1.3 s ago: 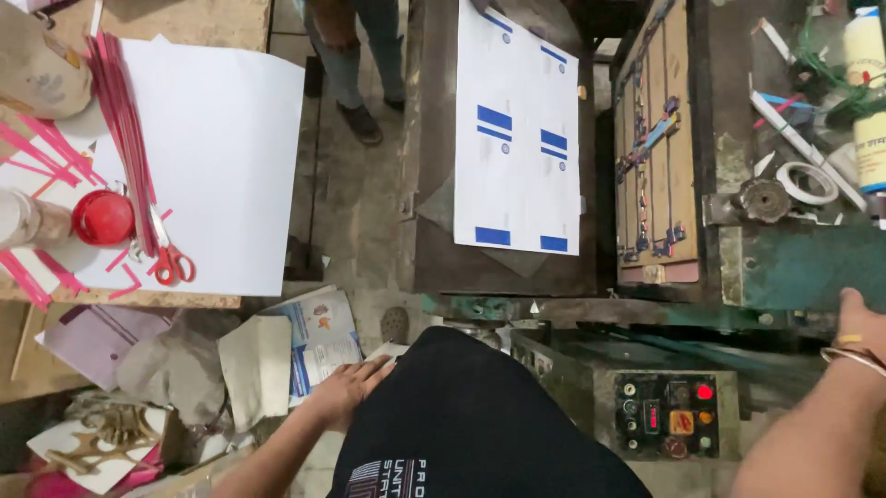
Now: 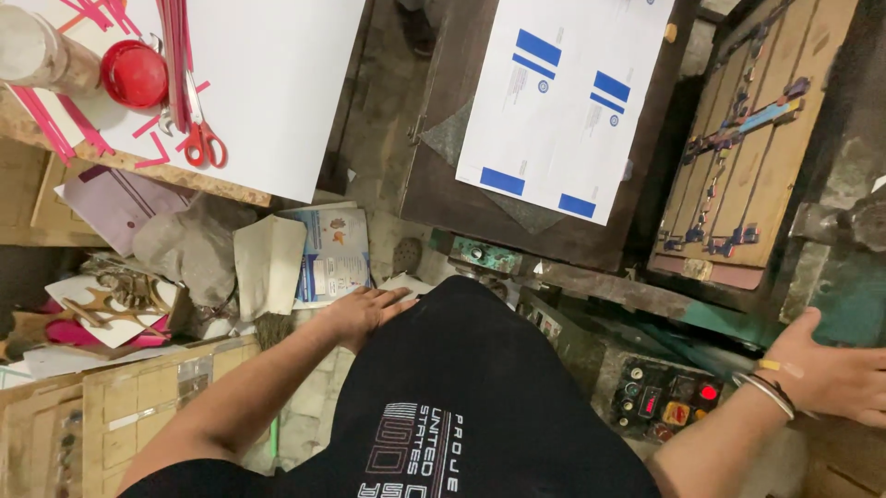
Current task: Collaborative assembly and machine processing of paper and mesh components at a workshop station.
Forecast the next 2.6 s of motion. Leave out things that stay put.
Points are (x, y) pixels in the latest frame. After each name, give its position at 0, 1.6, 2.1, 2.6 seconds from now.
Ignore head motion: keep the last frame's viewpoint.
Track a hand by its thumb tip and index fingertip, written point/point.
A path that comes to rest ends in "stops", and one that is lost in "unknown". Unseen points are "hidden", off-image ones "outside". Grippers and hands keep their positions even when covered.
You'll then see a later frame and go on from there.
left hand: (363, 358)/(418, 297) (348, 352)/(361, 326) (331, 394)/(330, 340) (302, 392)/(287, 349)

